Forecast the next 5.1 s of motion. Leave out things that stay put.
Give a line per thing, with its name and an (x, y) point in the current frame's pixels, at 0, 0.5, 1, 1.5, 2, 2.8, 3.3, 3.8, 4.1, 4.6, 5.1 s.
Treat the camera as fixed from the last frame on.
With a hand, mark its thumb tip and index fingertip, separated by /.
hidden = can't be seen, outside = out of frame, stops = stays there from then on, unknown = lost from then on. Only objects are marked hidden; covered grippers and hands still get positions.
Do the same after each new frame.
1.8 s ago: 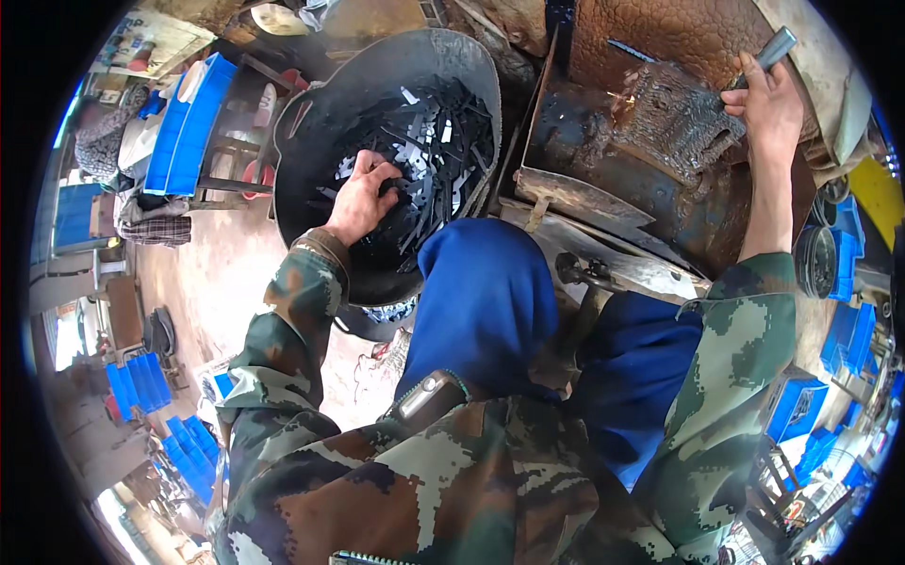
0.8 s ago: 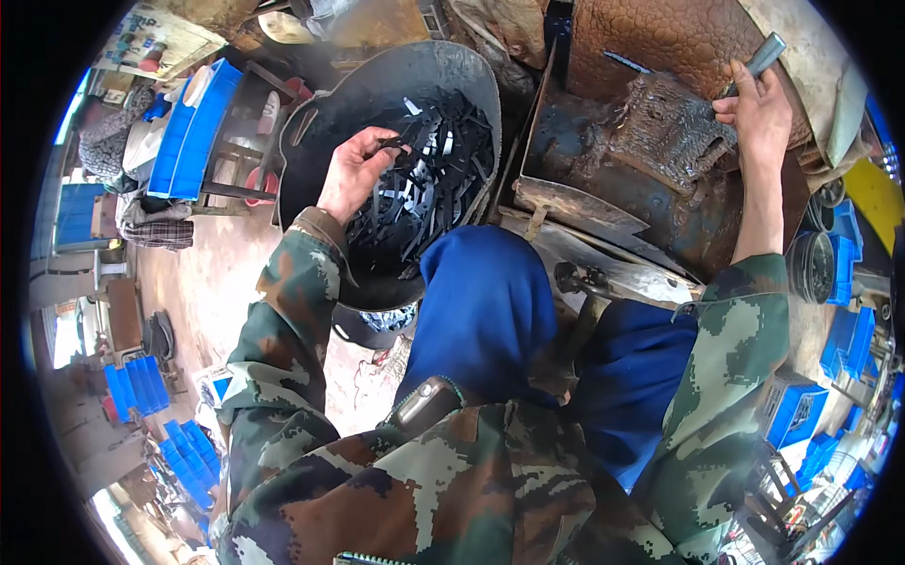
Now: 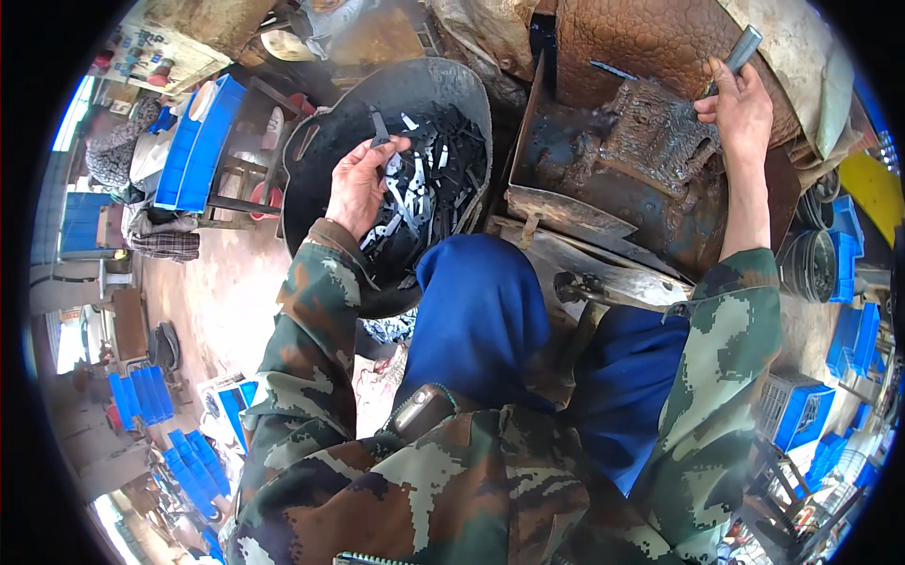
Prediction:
rusty hinged clamp with lever handle: (679, 131) (677, 130) (679, 137) (685, 154) (697, 162) (648, 241) stops
dark metal plier half: (617, 72) (617, 72) (617, 72) (617, 72) (617, 72) (617, 72) (617, 72) (685, 161) (696, 179) (696, 193) (700, 198)
dark metal plier half: (382, 143) (382, 149) (436, 153) (695, 65) (692, 87) (642, 130) (624, 115) (693, 139) (639, 120) (644, 156) (645, 156)
dark metal plier half: hidden (394, 151) hidden hidden hidden (625, 125) (607, 111) (669, 131) (621, 112) (632, 146) (630, 144)
left hand: (384, 148)/(394, 139) (385, 147)/(409, 137) (416, 129)/(453, 143) (706, 93)/(714, 90) (695, 106)/(682, 106) (634, 139)/(622, 132) (629, 130)/(624, 133) (676, 148)/(674, 162) (623, 126)/(625, 137) (612, 157)/(620, 161) (615, 150)/(621, 153)
right hand: (714, 63)/(715, 69) (711, 59)/(714, 64) (709, 63)/(713, 69) (718, 64)/(718, 70) (725, 71)/(723, 74) (652, 315)/(637, 290) (714, 204)/(711, 181) (721, 169)/(714, 154) (730, 184)/(723, 171) (730, 193)/(720, 178) (732, 197)/(721, 182)

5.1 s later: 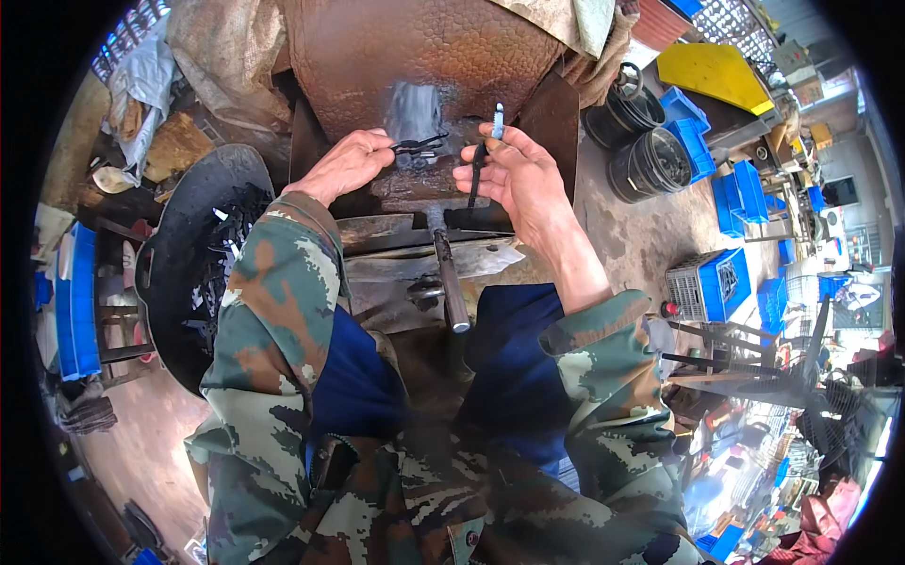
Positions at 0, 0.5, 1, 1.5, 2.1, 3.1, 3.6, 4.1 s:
rusty hinged clamp with lever handle: (436, 220) (436, 220) (436, 220) (436, 220) (428, 216) (437, 118) stops
dark metal plier half: (479, 157) (505, 168) (508, 167) (513, 168) hidden (470, 49) stops
dark metal plier half: (404, 148) (410, 150) (357, 88) stops
dark metal plier half: (399, 144) (395, 148) (403, 149) (375, 126) (361, 114) (381, 86) stops
left hand: (385, 157)/(394, 157) (386, 161)/(400, 150) (390, 153)/(398, 149) (374, 134)/(371, 137) (357, 123)/(359, 130) (366, 93)/(370, 111) stops
right hand: (495, 138)/(483, 132) (498, 145)/(492, 137) (503, 142)/(498, 136) (498, 171)/(484, 167) (471, 275)/(435, 253) (436, 49)/(447, 53) stops

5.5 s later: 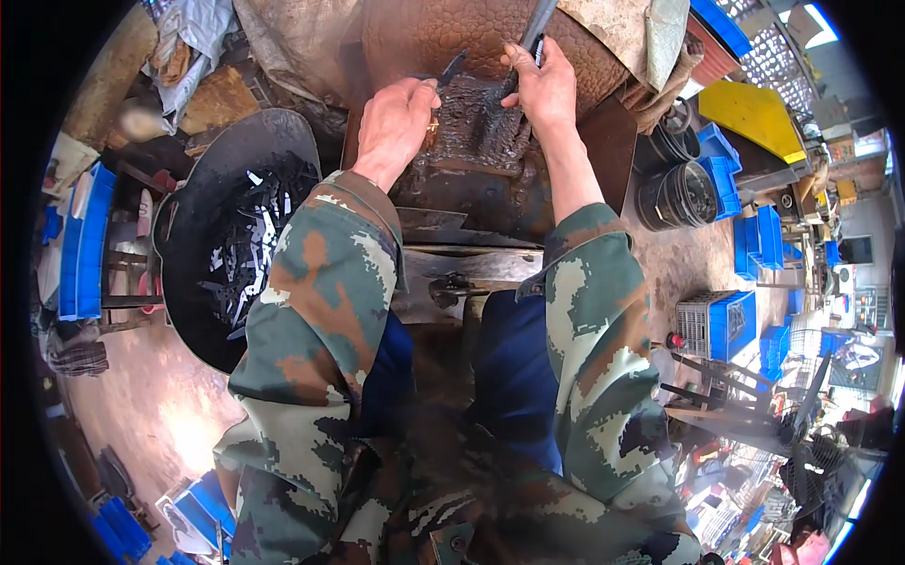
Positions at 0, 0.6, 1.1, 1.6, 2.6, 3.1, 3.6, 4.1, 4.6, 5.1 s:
rusty hinged clamp with lever handle: hidden (494, 123) (495, 123) (496, 121) (495, 124) (495, 120) (503, 129) (489, 221) (495, 231) (495, 231)
dark metal plier half: hidden (538, 52) (538, 52) (537, 52) (537, 53) (537, 51) (545, 83) (541, 119) (536, 153) (551, 136)
dark metal plier half: (424, 78) (424, 78) (424, 78) (424, 78) (424, 78) (424, 78) (424, 78) (424, 78) (424, 78) (500, 142)
dark metal plier half: (443, 79) (444, 81) (444, 81) (449, 82) (433, 82) (430, 76) (430, 62) (445, 96) (443, 145) (488, 120)
left hand: (429, 85)/(428, 103) (430, 85)/(429, 102) (431, 87)/(430, 104) (436, 85)/(432, 103) (422, 90)/(413, 86) (429, 91)/(419, 96) (435, 78)/(425, 93) (452, 111)/(436, 118) (442, 153)/(437, 146) (494, 133)/(497, 153)

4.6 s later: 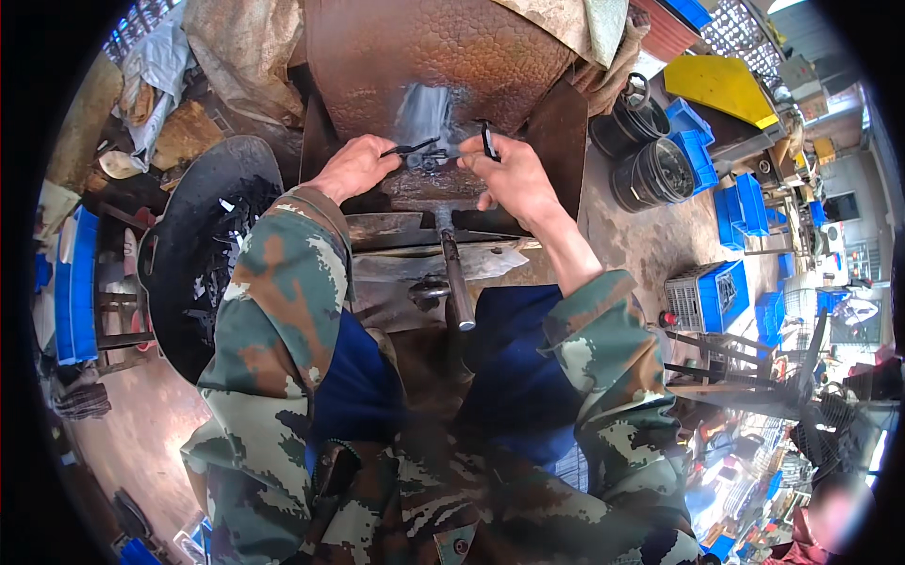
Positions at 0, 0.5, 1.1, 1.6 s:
dark metal plier half: (488, 144) (498, 125) (508, 139) (507, 146)
dark metal plier half: (428, 161) (448, 138) (468, 149) (459, 156)
dark metal plier half: (400, 150) (434, 118) (411, 151) (419, 155)
left hand: (400, 157)/(396, 151) (441, 130)/(447, 149) (395, 163)/(407, 155) (399, 162)/(413, 151)
right hand: (473, 163)/(469, 156) (468, 116)/(463, 113) (477, 126)/(475, 127) (479, 128)/(469, 130)

